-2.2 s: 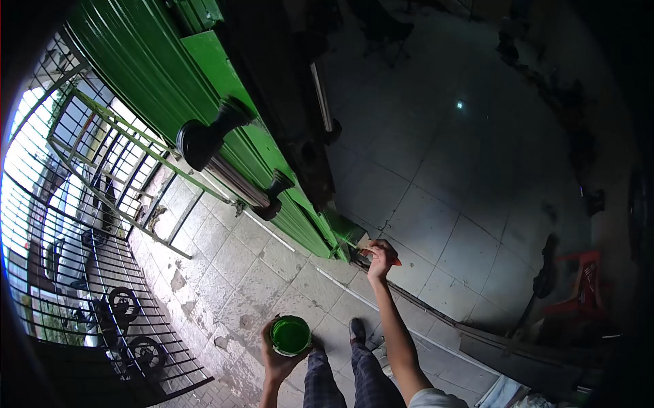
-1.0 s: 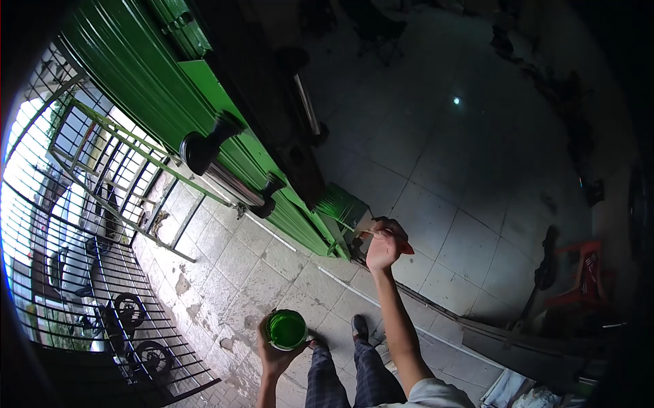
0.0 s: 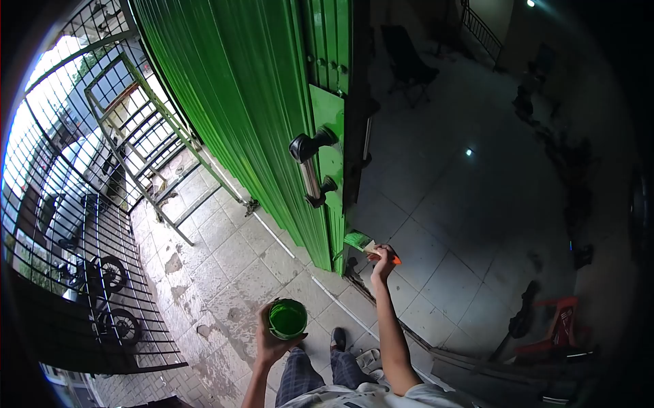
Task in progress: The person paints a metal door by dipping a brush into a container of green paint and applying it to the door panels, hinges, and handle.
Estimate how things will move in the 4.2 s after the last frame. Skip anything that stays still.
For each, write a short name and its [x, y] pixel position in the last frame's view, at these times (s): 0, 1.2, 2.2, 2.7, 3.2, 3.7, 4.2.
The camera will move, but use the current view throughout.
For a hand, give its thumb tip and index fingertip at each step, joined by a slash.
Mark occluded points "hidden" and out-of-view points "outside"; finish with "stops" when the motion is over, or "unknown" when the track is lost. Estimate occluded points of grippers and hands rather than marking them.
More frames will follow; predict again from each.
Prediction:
green paint can: [287, 319] [274, 327] [248, 321] [167, 329] [121, 332] [124, 336] [159, 320]
paintbrush with orange-tipped handle: [372, 249] [382, 228] [358, 262] [176, 339] [120, 332] [115, 334] [172, 317]
left hand: [305, 335]/[274, 305] [294, 343]/[258, 312] [268, 335]/[227, 303] [189, 335]/[138, 311] [140, 337]/[101, 317] [140, 342]/[104, 324] [176, 329]/[136, 311]
right hand: [381, 248]/[376, 246] [394, 229]/[387, 226] [387, 256]/[371, 253] [165, 338]/[172, 334] [107, 334]/[117, 332] [114, 344]/[114, 331] [180, 324]/[173, 319]

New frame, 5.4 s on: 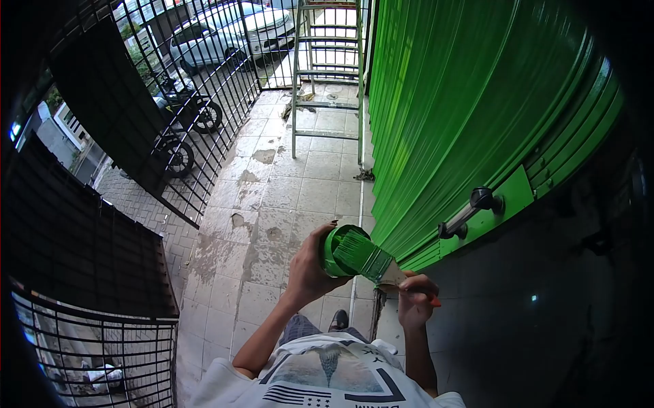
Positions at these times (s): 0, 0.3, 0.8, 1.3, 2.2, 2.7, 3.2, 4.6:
green paint can: [343, 251] [350, 249] [360, 259] [353, 258] [346, 253] [346, 253] [344, 248] [349, 245]
paintbrush with orange-tipped handle: [387, 271] [393, 270] [456, 300] [483, 287] [446, 293] [481, 284] [481, 291] [525, 271]
left hand: [351, 273]/[332, 226] [361, 273]/[342, 225] [366, 285]/[354, 236] [359, 284]/[349, 235] [350, 278]/[343, 230] [351, 278]/[345, 230] [349, 274]/[342, 226] [352, 274]/[348, 227]
right hand: [412, 298]/[404, 285] [412, 297]/[404, 284] [455, 318]/[453, 311] [479, 307]/[479, 299] [445, 306]/[444, 301] [483, 300]/[482, 293] [482, 306]/[480, 298] [524, 293]/[525, 282]

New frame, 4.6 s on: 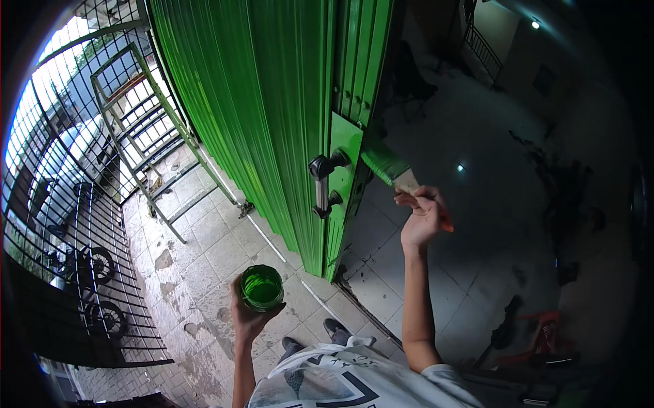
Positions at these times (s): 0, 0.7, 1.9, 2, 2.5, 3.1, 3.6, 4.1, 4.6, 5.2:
paintbrush with orange-tipped handle: [408, 184] [401, 204] [409, 180] [398, 204] [395, 222] [383, 229] [375, 236] [372, 244] [377, 229] [398, 211]
right hand: [423, 199]/[416, 192] [415, 216]/[408, 211] [424, 197]/[417, 189] [411, 217]/[405, 211] [406, 236]/[402, 230] [391, 241]/[386, 237] [380, 250]/[376, 245] [381, 255]/[376, 249] [386, 239]/[381, 234] [413, 223]/[408, 217]

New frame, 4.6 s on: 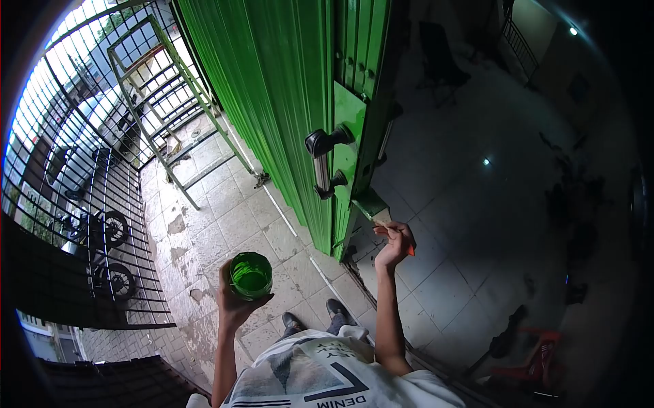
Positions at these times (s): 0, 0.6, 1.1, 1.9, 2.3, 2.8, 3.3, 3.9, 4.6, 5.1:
green paint can: [250, 276] [246, 274] [247, 270] [235, 268] [229, 262] [224, 263] [231, 262] [231, 264] [234, 270] [237, 276]
paintbrush with orange-tipped handle: [383, 218] [406, 202] [421, 171] [479, 70] [456, 145] [448, 129] [449, 126] [412, 196] [399, 201] [402, 194]
left hand: [271, 296]/[237, 261] [268, 294]/[234, 258] [268, 291]/[237, 256] [252, 288]/[227, 253] [243, 284]/[221, 248] [239, 286]/[219, 249] [247, 285]/[225, 248] [250, 286]/[223, 252] [254, 289]/[224, 257] [259, 295]/[225, 262]
right hand: [392, 230]/[388, 224] [422, 218]/[417, 211] [439, 182]/[432, 176] [512, 91]/[501, 77] [484, 152]/[470, 148] [476, 146]/[465, 137] [479, 140]/[465, 131] [425, 210]/[418, 204] [415, 213]/[409, 208] [418, 213]/[411, 206]

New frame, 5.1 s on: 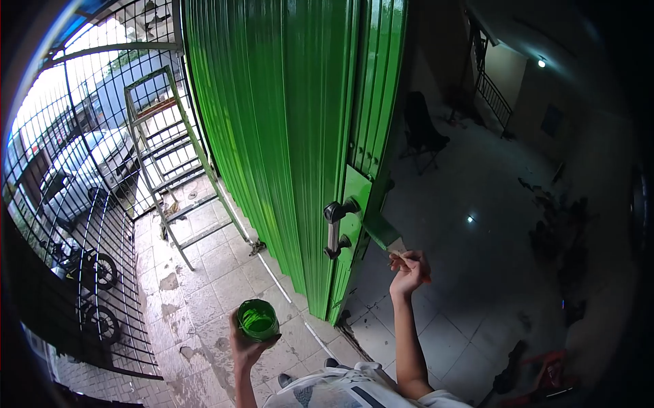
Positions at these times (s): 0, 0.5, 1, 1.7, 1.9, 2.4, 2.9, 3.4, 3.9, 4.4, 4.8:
green paint can: [257, 320] [250, 329] [222, 309] [219, 294] [217, 292] [226, 242] [204, 235] [197, 232] [194, 235] [199, 241] [221, 236]
paintbrush with orange-tipped handle: [396, 247] [399, 243] [401, 245] [376, 289] [375, 308] [255, 274] [199, 249] [187, 236] [189, 247] [202, 241] [216, 254]
left hand: [278, 337]/[246, 308] [271, 344]/[240, 317] [237, 328]/[214, 297] [228, 315]/[215, 282] [227, 313]/[215, 280] [232, 266]/[222, 211] [210, 253]/[196, 199] [202, 244]/[192, 200] [200, 246]/[189, 204] [202, 260]/[194, 210] [225, 256]/[214, 205]
right hand: [410, 260]/[405, 256] [411, 260]/[406, 254] [416, 257]/[413, 250] [388, 295]/[383, 292] [386, 310]/[382, 309] [266, 293]/[275, 274] [194, 239]/[205, 248] [171, 231]/[186, 235] [171, 238]/[184, 242] [197, 232]/[204, 233] [208, 244]/[219, 253]

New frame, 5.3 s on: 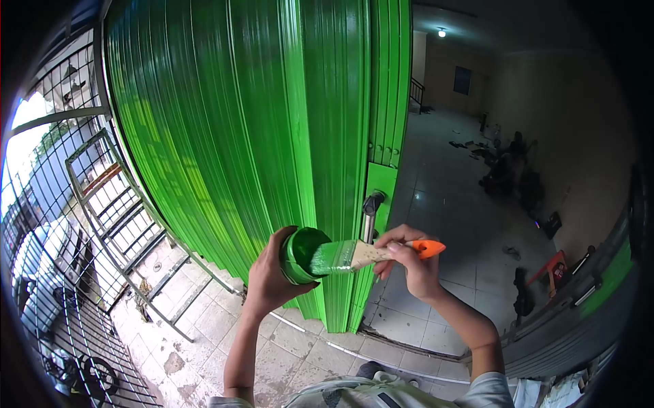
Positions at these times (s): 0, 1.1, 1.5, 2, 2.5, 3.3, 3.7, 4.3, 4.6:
green paint can: [305, 256] [351, 251] [354, 248] [343, 211] [307, 224] [308, 237] [314, 244] stops
paintbrush with orange-tipped handle: [370, 254] [415, 241] [412, 228] [383, 186] [380, 161] [378, 171] [373, 166] [365, 155] [374, 169]
left hand: [317, 282]/[292, 229] [363, 279]/[341, 225] [368, 275]/[343, 223] [353, 238]/[335, 186] [310, 249]/[305, 202] [315, 261]/[305, 215] [325, 268]/[307, 222] [326, 275]/[305, 226] [326, 274]/[306, 225]
right hand: [389, 244]/[375, 246] [433, 249]/[423, 239] [431, 237]/[418, 226] [401, 189]/[391, 184] [378, 169]/[376, 166] [378, 174]/[386, 168] [375, 168]/[381, 163] [370, 161]/[378, 155] [379, 174]/[385, 168]

